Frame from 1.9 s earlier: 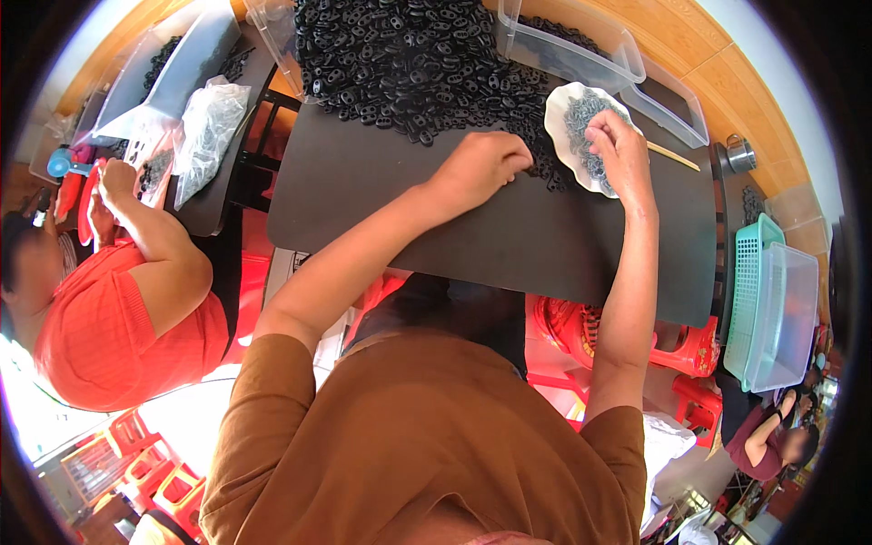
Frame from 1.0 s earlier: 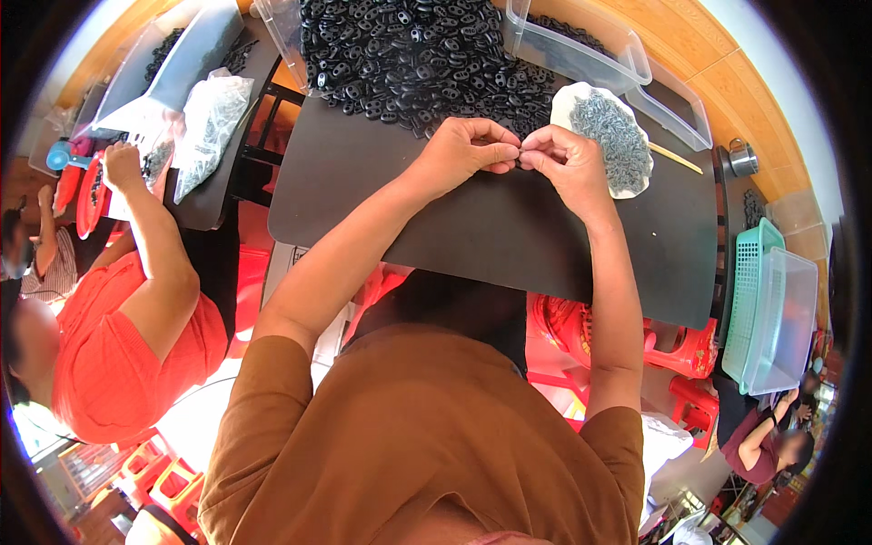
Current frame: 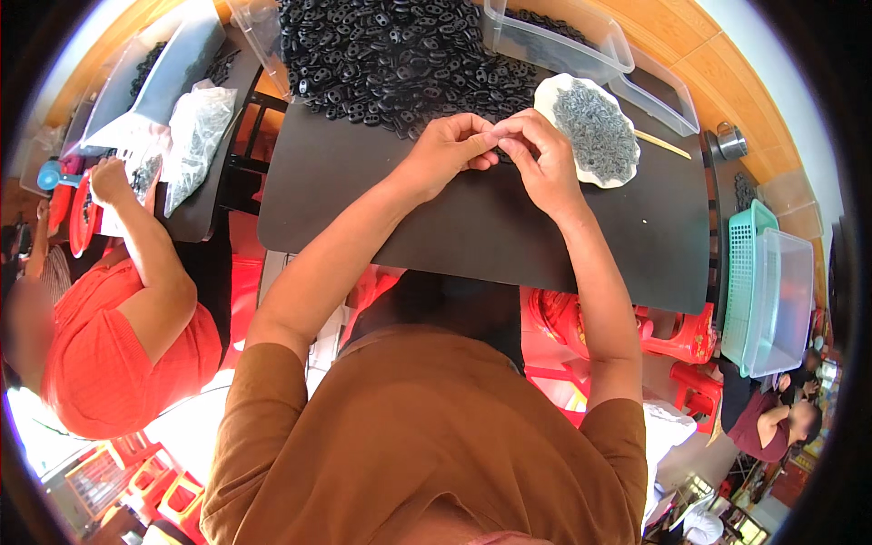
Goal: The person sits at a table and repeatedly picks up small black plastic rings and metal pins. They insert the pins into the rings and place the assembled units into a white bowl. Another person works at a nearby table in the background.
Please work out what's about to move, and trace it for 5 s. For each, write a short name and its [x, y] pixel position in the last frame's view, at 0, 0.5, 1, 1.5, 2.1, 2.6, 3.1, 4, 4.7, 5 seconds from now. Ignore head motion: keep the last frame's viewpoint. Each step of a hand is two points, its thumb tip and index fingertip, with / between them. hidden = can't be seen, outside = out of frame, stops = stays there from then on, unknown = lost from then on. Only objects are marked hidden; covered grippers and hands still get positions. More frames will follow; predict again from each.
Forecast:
left hand: [496, 133]/[498, 139] [496, 135]/[496, 138] [502, 140]/[501, 143] [495, 129]/[496, 137] [489, 117]/[489, 121] [491, 124]/[493, 127] [490, 131]/[489, 123] [485, 137]/[483, 127] stops
right hand: [499, 141]/[501, 132] [503, 141]/[503, 136] [510, 139]/[510, 137] [504, 133]/[505, 128] [551, 120]/[554, 121] [505, 128]/[503, 119] [514, 122]/[514, 121] [505, 133]/[506, 126] [496, 143]/[501, 137] [499, 145]/[497, 134]

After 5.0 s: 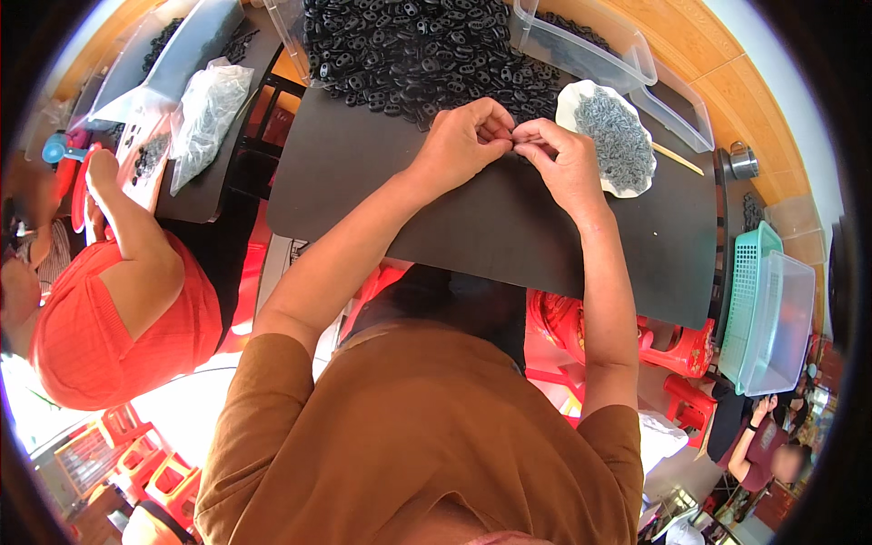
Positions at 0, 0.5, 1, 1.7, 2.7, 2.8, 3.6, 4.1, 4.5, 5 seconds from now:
small black plastic insert: [512, 140] [514, 137] [514, 139] [511, 143] [492, 151] [492, 149] [498, 147] [504, 142] stops
black plastic oval ring: hidden hidden hidden hidden [431, 120] [431, 116] [497, 135] [498, 129] [490, 123] [502, 138]
left hand: [508, 143]/[506, 130] [506, 140]/[504, 128] [506, 142]/[505, 132] [475, 133]/[479, 117] [426, 122]/[430, 110] [433, 113]/[436, 103] [493, 140]/[496, 130] [488, 127]/[492, 122] [484, 127]/[495, 117] [496, 143]/[500, 132]
right hand: [519, 146]/[518, 134] [525, 142]/[528, 136] [518, 141]/[525, 142] [510, 143]/[513, 138] [499, 154]/[502, 143] [501, 153]/[502, 141] [505, 150]/[513, 132] [509, 144]/[517, 132] stops

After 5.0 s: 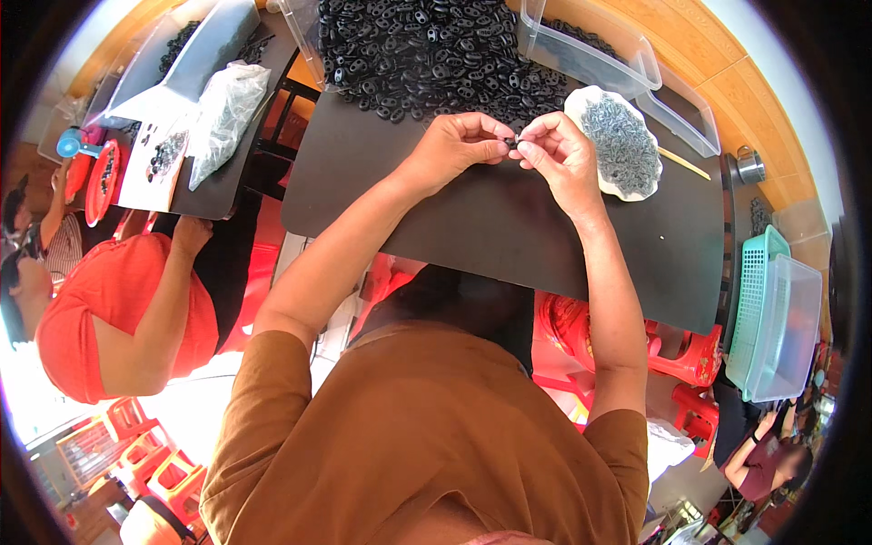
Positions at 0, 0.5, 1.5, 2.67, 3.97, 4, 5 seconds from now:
small black plastic insert: [518, 144] [519, 144] [509, 150] [505, 148] [498, 158] stops
black plastic oval ring: [510, 142] [511, 148] [504, 137] [501, 142] [496, 155] stops
left hand: [504, 147]/[508, 137] [506, 153]/[501, 145] [495, 140]/[496, 127] [492, 146]/[496, 135] [489, 156]/[492, 151] stops
right hand: [522, 144]/[527, 134] [523, 142]/[529, 134] [515, 153]/[519, 138] [506, 150]/[515, 145] [502, 163]/[507, 156] stops

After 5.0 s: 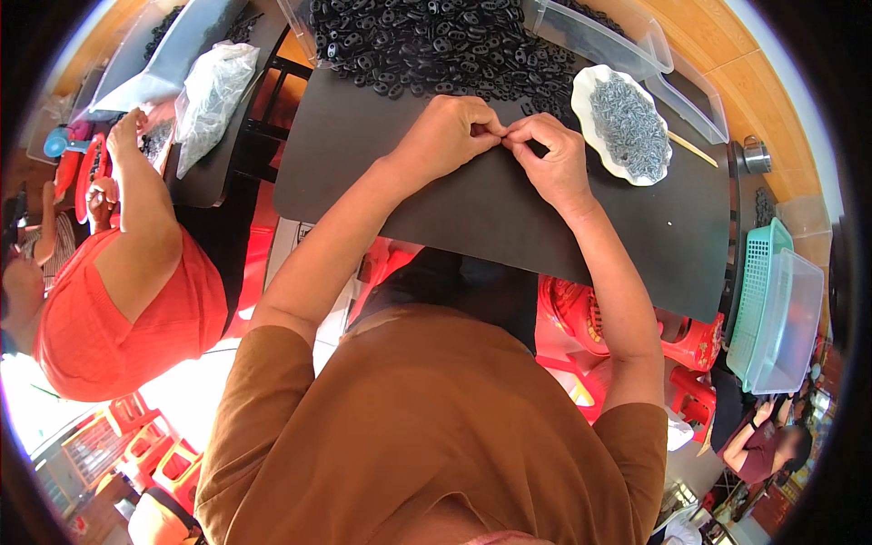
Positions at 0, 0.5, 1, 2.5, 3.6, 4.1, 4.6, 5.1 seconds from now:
black plastic oval ring: [503, 136] [501, 136] [517, 122] hidden hidden hidden hidden hidden
left hand: [495, 136]/[498, 130] [493, 137]/[499, 131] [497, 123]/[508, 112] [465, 186]/[479, 149] [436, 149]/[440, 109] [499, 196]/[515, 160] [461, 152]/[465, 119] [497, 156]/[505, 114]
right hand: [513, 139]/[515, 139] [512, 140]/[516, 137] [528, 121]/[533, 120] [603, 115]/[606, 113] [612, 102]/[612, 100] [611, 103]/[611, 99] stops

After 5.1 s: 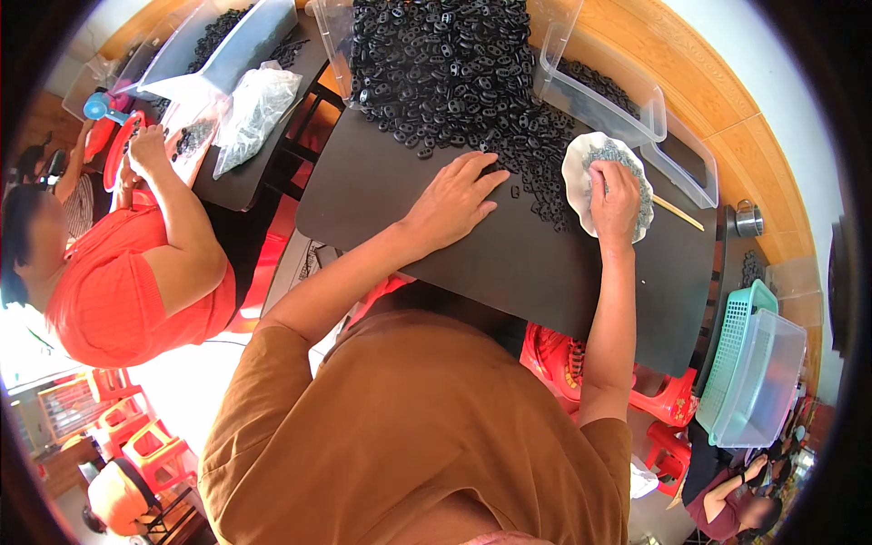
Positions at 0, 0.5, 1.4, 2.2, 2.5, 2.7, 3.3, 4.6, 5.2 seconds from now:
small black plastic insert: hidden hidden [508, 199] [511, 172] [522, 165] [523, 169] [526, 176] [524, 185] [523, 170]
small metal pin: hidden hidden [557, 173] [534, 169] [526, 168] [527, 170] [531, 176] hidden hidden
left hand: [491, 208]/[503, 171] [486, 223]/[504, 198] [504, 203]/[505, 193] [502, 170]/[511, 161] [518, 166]/[525, 158] [522, 173]/[525, 163] [521, 176]/[521, 169] [518, 185]/[516, 182] [516, 168]/[516, 165]
right hand: [595, 169]/[597, 168] [602, 168]/[601, 167] [561, 178]/[562, 171] [521, 197]/[518, 193] [531, 164]/[535, 158] [533, 171]/[536, 166] [533, 177]/[536, 170] [528, 186]/[530, 184] [522, 177]/[526, 168]

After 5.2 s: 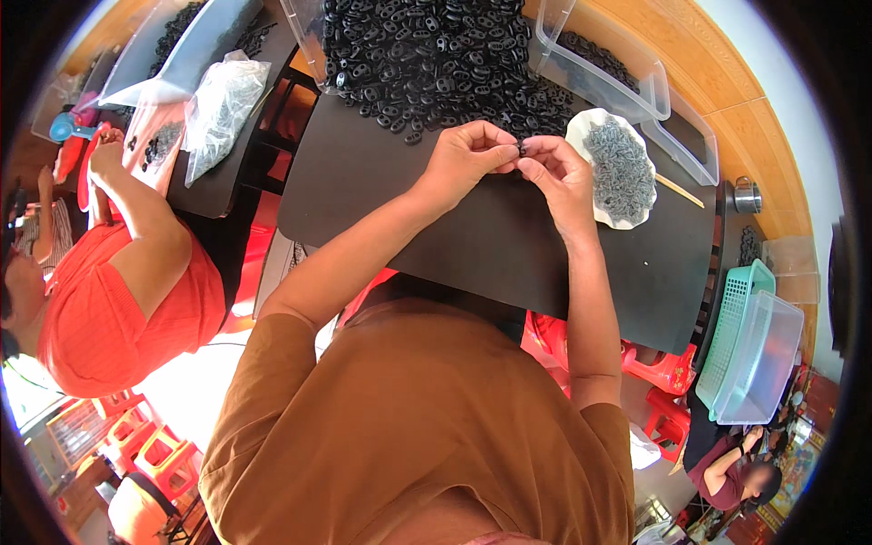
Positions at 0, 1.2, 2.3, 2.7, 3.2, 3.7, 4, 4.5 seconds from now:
small black plastic insert: [520, 151] [478, 180] [484, 175] [486, 170] [487, 168] [484, 171] [484, 174] [482, 180]
black plastic oval ring: hidden hidden [463, 164] [460, 163] [473, 160] [479, 164] [478, 169] [476, 176]
left hand: [513, 150]/[512, 146] [433, 167]/[437, 164] [460, 168]/[462, 156] [456, 167]/[466, 157] [467, 160]/[474, 145] [472, 165]/[476, 154] [472, 172]/[478, 161] [469, 177]/[473, 169]
right hand: [520, 160]/[524, 149] [484, 178]/[483, 173] [489, 175]/[488, 170] [490, 173]/[491, 168] [488, 175]/[490, 166] [485, 178]/[489, 164] stops

